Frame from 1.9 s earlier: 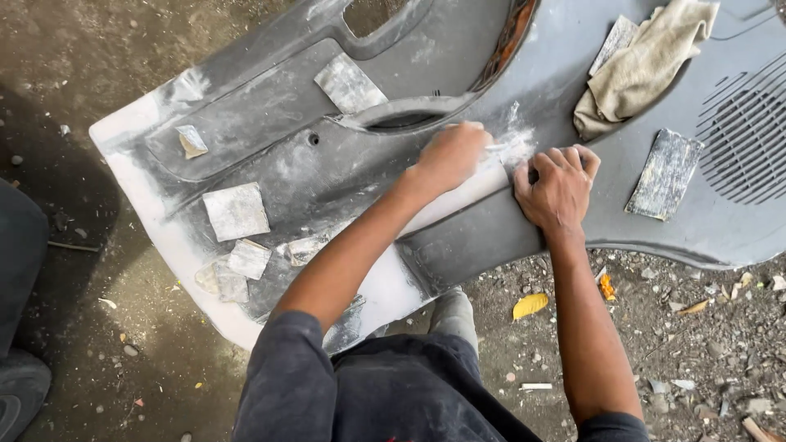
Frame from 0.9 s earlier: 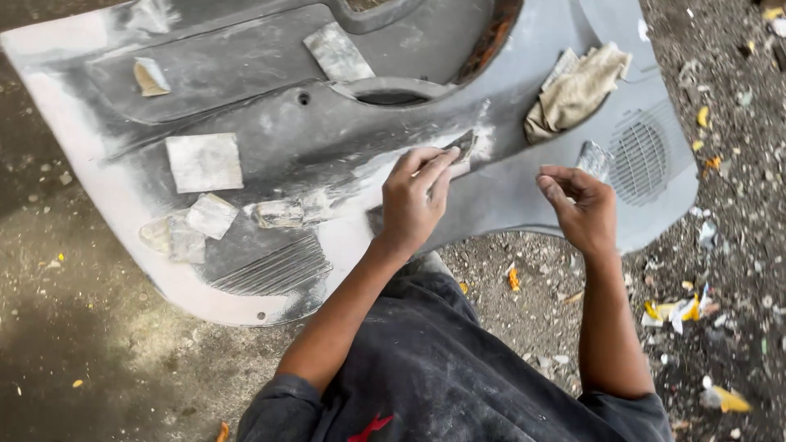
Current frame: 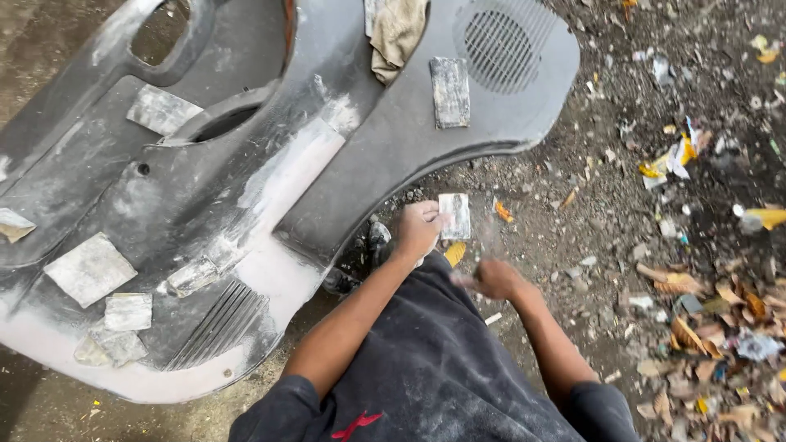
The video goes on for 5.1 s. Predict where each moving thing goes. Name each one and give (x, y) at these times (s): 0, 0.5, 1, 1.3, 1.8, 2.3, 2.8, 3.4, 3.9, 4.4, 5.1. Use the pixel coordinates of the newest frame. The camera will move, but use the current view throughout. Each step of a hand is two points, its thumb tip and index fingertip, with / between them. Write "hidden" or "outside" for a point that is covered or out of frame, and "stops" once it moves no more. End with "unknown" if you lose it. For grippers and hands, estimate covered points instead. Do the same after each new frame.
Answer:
folded dusty sandpaper piece: (454, 216) (438, 203) (315, 127) (320, 156) (278, 218) (264, 233) (253, 212) (248, 187) (263, 228) (268, 225) (244, 253)
left hand: (450, 212)/(451, 207) (426, 201)/(418, 192) (229, 232)/(216, 230) (185, 284)/(148, 310) (189, 286)/(152, 315) (187, 287)/(147, 315) (184, 294)/(146, 327) (185, 289)/(146, 316) stops
right hand: (456, 275)/(483, 242) (449, 207)/(449, 211) (334, 123)/(311, 121) (343, 132)/(322, 157) (294, 192)/(286, 218) (286, 222)/(270, 242) (253, 205)/(258, 205) (232, 180)/(236, 198) (271, 237)/(264, 237) (269, 233)/(263, 234) (252, 250)/(243, 258)

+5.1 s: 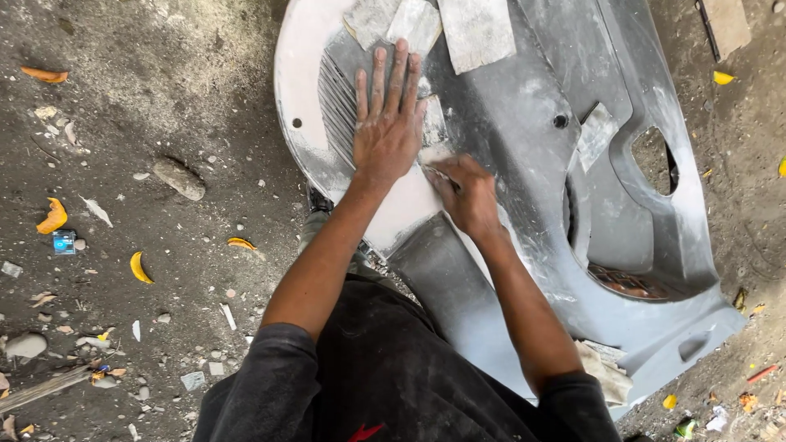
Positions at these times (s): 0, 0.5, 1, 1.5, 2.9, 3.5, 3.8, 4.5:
folded dusty sandpaper piece: (438, 169) (473, 212) (476, 226) (435, 165) (453, 173) (467, 209) (459, 196) (449, 174)
left hand: (425, 105)/(413, 59) (425, 106)/(416, 62) (428, 104)/(417, 63) (425, 96)/(414, 53) (425, 98)/(418, 58) (425, 92)/(414, 49) (423, 89)/(414, 43) (422, 95)/(414, 53)
right hand: (439, 179)/(432, 165) (465, 219)/(467, 205) (471, 235)/(466, 221) (443, 178)/(435, 165) (465, 184)/(460, 164) (467, 221)/(460, 202) (459, 205)/(451, 193) (445, 180)/(445, 166)

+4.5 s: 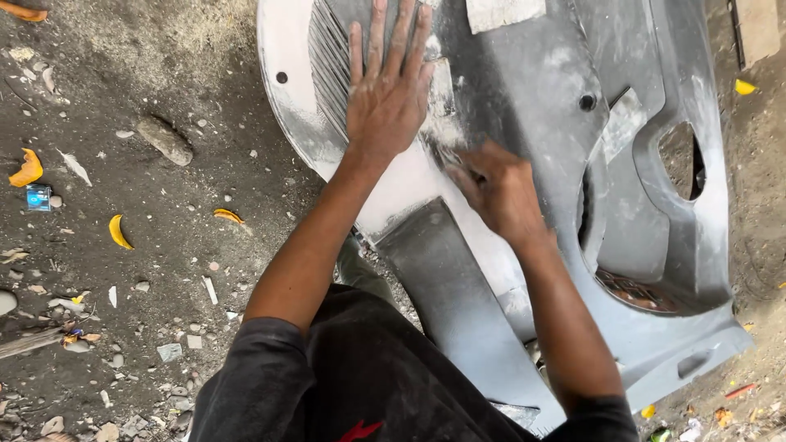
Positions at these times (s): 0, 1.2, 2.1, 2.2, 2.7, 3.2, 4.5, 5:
folded dusty sandpaper piece: (452, 160) (448, 159) (482, 206) (467, 197) (442, 150) (484, 214) (456, 154) (491, 191)
left hand: (429, 66)/(425, 15) (435, 76)/(432, 13) (433, 67)/(428, 9) (440, 76)/(437, 17) (436, 86)/(434, 32) (431, 65)/(432, 13) (438, 65)/(431, 12) (436, 57)/(430, 7)
right hand: (447, 166)/(449, 150) (438, 178)/(436, 158) (475, 220)/(470, 208) (457, 203)/(457, 190) (435, 154)/(437, 143) (492, 227)/(487, 214) (454, 157)/(454, 142) (496, 213)/(494, 207)

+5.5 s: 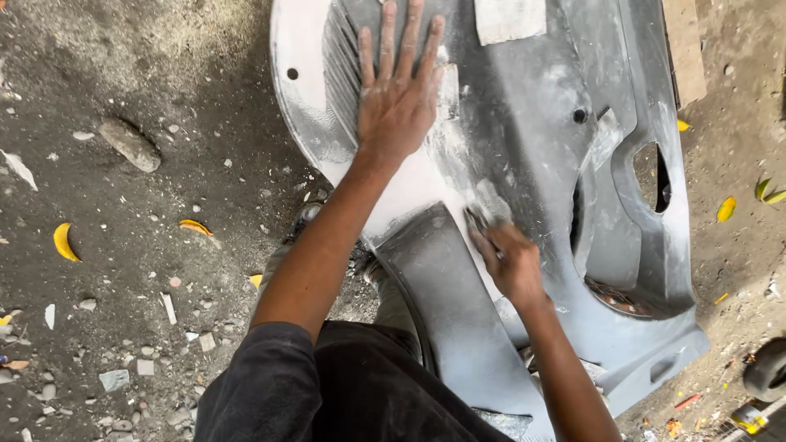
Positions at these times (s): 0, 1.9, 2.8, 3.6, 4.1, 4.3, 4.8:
folded dusty sandpaper piece: (481, 222) (472, 210) (455, 182) (491, 256) (475, 220) (492, 274) (512, 218)
right hand: (471, 223)/(477, 223) (476, 235)/(481, 225) (467, 219)/(460, 193) (504, 271)/(481, 254) (481, 231)/(471, 218) (498, 280)/(483, 264) (501, 226)/(502, 208)

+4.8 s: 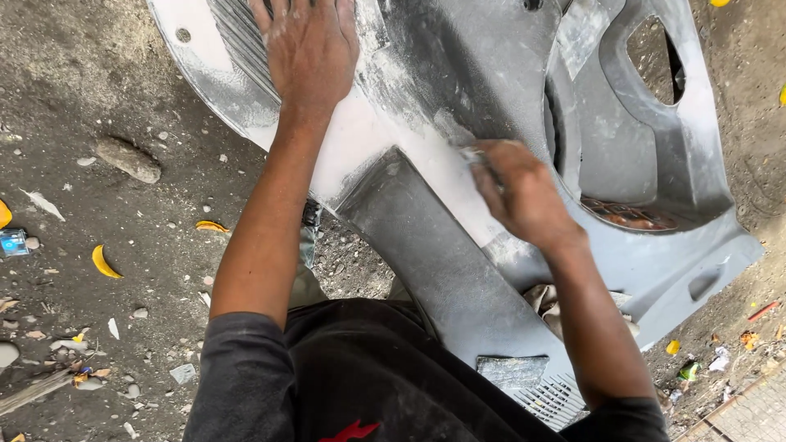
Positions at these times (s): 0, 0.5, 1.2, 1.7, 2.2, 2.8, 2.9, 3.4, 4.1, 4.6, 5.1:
folded dusty sandpaper piece: (474, 157) (424, 134) (474, 166) (447, 164) (474, 196) (495, 218) (494, 234) (471, 255) (499, 299) (474, 279) (501, 274)
right hand: (464, 169)/(460, 148) (445, 173)/(434, 152) (467, 169)/(476, 154) (453, 175)/(449, 158) (469, 196)/(464, 182) (524, 217)/(499, 206) (525, 235)/(499, 225) (511, 268)/(498, 265) (503, 304)/(515, 310) (490, 297)/(478, 287) (500, 280)/(504, 273)

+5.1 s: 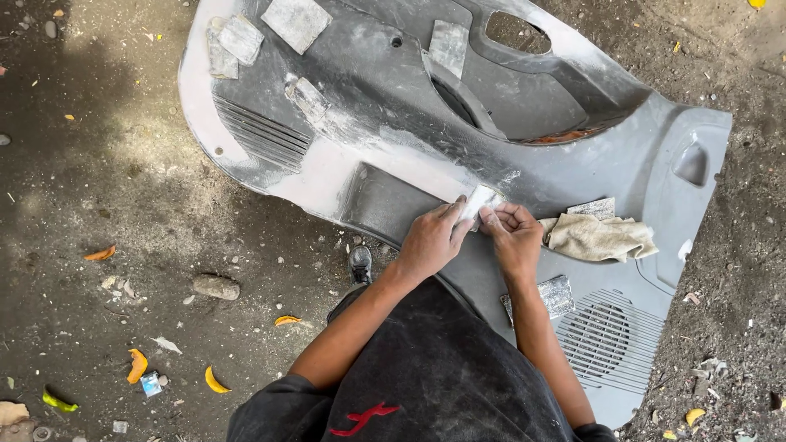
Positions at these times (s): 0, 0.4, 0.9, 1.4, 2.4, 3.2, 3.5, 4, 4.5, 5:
folded dusty sandpaper piece: (481, 205) (487, 191) (463, 175) (443, 172) (395, 166) (398, 136) (409, 178) (377, 166) (415, 187) (373, 177)
left hand: (470, 220)/(463, 202) (473, 214)/(470, 196) (326, 106)/(291, 84) (339, 103)/(300, 81) (339, 109)/(293, 83) (331, 108)/(287, 81) stops
right hand: (485, 212)/(489, 208) (484, 200)/(486, 196) (469, 187)/(471, 172) (437, 175)/(435, 164) (393, 165)/(396, 163) (395, 142)/(395, 131) (406, 177)/(404, 172) (385, 170)/(390, 172) (410, 183)/(410, 181) (402, 187)/(394, 185)

